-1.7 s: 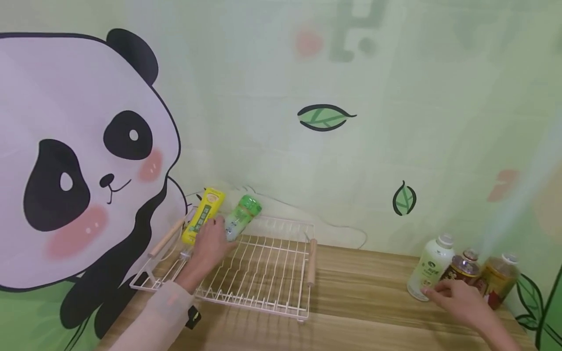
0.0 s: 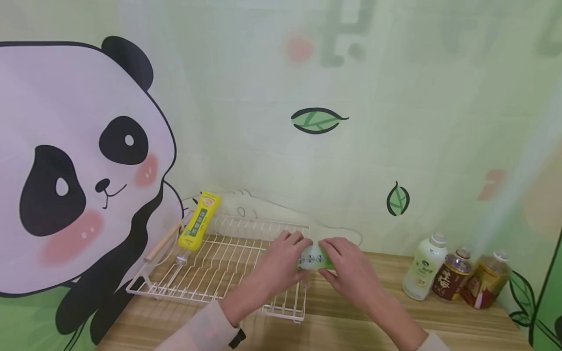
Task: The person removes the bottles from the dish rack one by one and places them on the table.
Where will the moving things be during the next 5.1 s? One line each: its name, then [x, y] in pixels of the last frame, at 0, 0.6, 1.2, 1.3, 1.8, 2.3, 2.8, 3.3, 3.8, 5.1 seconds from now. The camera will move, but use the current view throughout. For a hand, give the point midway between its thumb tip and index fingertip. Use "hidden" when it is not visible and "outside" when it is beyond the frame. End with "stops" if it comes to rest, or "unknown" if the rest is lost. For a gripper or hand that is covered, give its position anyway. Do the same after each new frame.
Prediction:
green tea bottle with green cap: [315, 257] [318, 261] [318, 262] [319, 262] [317, 264] [314, 267] [323, 258] [354, 246] [379, 250] [392, 261]
left hand: [305, 251] [308, 256] [308, 257] [308, 257] [308, 256] [307, 258] [279, 241] [217, 214] [204, 220] [196, 230]
right hand: [313, 251] [314, 255] [313, 257] [314, 257] [314, 257] [313, 260] [329, 254] [352, 245] [370, 247] [382, 257]

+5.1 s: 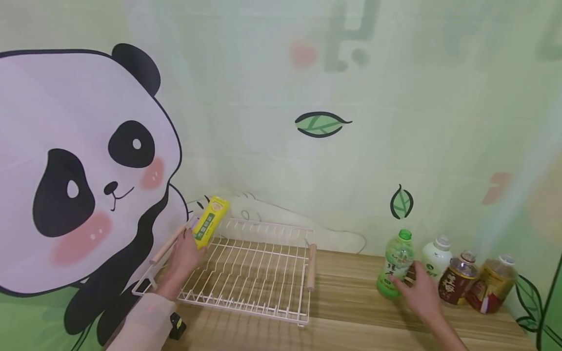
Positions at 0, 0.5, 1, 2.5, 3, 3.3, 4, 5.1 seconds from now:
yellow drink bottle: [205, 227] [206, 228] [208, 229] [262, 226] [310, 252] [317, 255] [322, 257] [357, 251]
left hand: [201, 233] [201, 236] [202, 236] [250, 229] [294, 247] [301, 250] [306, 253] [274, 292]
right hand: [386, 260] [386, 261] [386, 261] [363, 253] [318, 244] [313, 250] [318, 253] [349, 245]

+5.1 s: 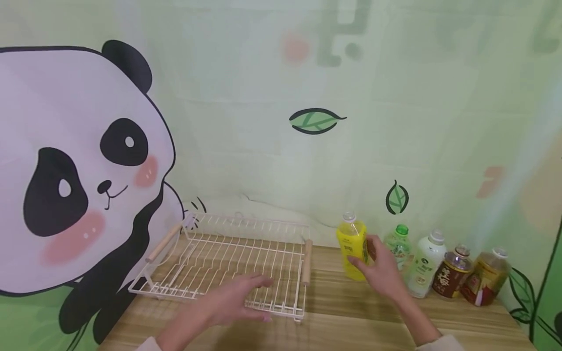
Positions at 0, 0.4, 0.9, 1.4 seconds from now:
yellow drink bottle: [353, 247] [351, 259] stops
left hand: [271, 288] [271, 300] stops
right hand: [345, 241] [343, 251] [346, 251] [347, 269]

